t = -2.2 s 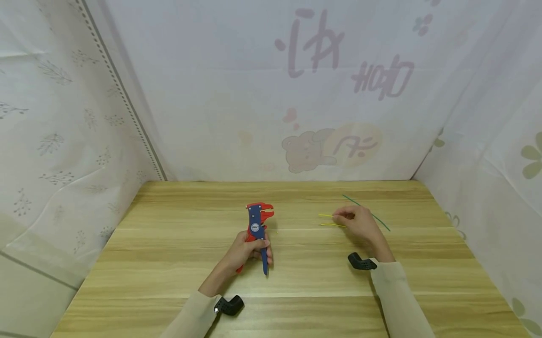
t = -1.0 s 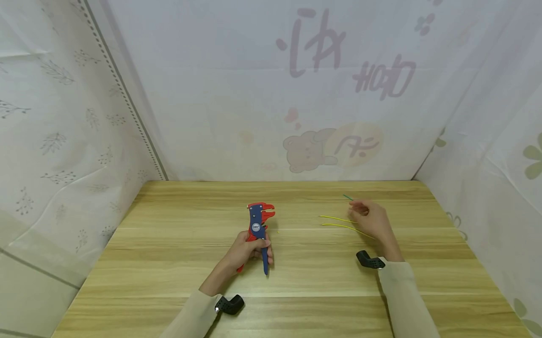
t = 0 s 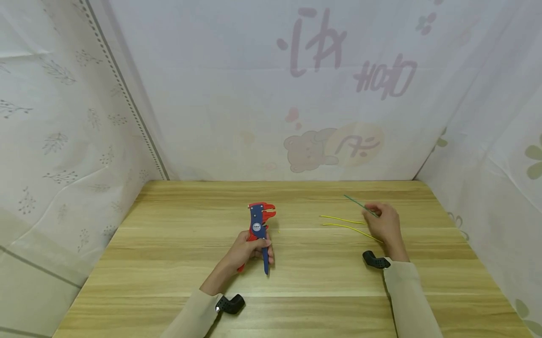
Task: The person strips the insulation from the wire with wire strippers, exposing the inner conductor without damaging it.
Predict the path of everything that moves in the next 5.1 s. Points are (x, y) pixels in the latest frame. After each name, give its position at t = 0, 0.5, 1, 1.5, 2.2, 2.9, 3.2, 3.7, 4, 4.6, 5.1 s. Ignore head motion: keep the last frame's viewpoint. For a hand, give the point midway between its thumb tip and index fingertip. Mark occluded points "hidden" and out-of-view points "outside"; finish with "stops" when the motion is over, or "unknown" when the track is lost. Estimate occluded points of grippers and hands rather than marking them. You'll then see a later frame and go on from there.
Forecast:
red and blue wire stripper: (257, 230) (258, 230) (258, 230) (257, 230) (257, 230) (260, 229) (261, 227) (263, 226) (264, 226) (268, 226) (272, 226)
green wire: (370, 211) (370, 213) (370, 210) (367, 210) (365, 209) (360, 208) (357, 207) (354, 208) (351, 208) (348, 208) (344, 208)
left hand: (265, 244) (266, 244) (265, 244) (265, 243) (266, 243) (268, 243) (269, 242) (271, 241) (272, 240) (276, 241) (280, 242)
right hand: (361, 210) (364, 212) (365, 210) (356, 206) (349, 206) (345, 205) (342, 206) (339, 206) (336, 206) (332, 207) (330, 208)

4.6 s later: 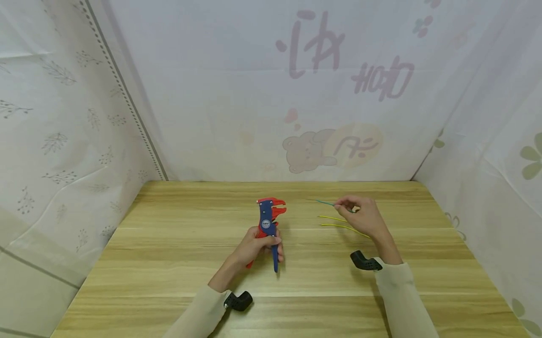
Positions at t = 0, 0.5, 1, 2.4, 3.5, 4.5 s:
red and blue wire stripper: (267, 226) (270, 226) (275, 224) (278, 228) stops
green wire: (346, 208) (342, 208) (338, 208) (326, 211) (322, 213) (322, 213)
left hand: (275, 241) (278, 242) (283, 240) (286, 244) (287, 248) (285, 250)
right hand: (330, 208) (328, 209) (324, 209) (314, 213) stops

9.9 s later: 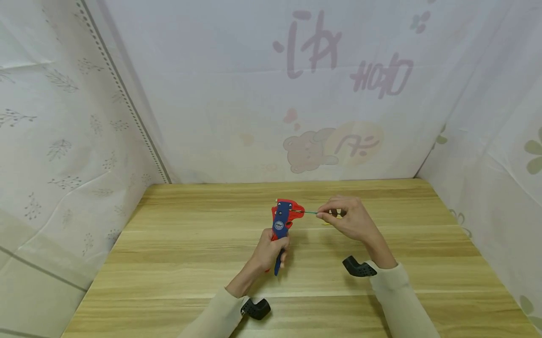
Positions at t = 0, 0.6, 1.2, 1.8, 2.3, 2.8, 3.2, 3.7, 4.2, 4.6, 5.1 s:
red and blue wire stripper: (279, 228) (278, 228) (277, 227) (276, 226) (271, 227) (267, 228) (263, 229) (257, 229) (252, 230) (247, 232) (243, 235)
green wire: (323, 212) (323, 212) (325, 212) (334, 207) (338, 206) (340, 205) (343, 205) (346, 205) (351, 206) (352, 210) (346, 212)
left hand: (284, 247) (284, 247) (282, 246) (284, 243) (280, 243) (275, 243) (270, 243) (264, 244) (256, 244) (247, 245) (239, 247)
right hand: (313, 216) (314, 215) (316, 215) (323, 210) (327, 208) (330, 206) (332, 205) (336, 206) (342, 207) (341, 211) (336, 213)

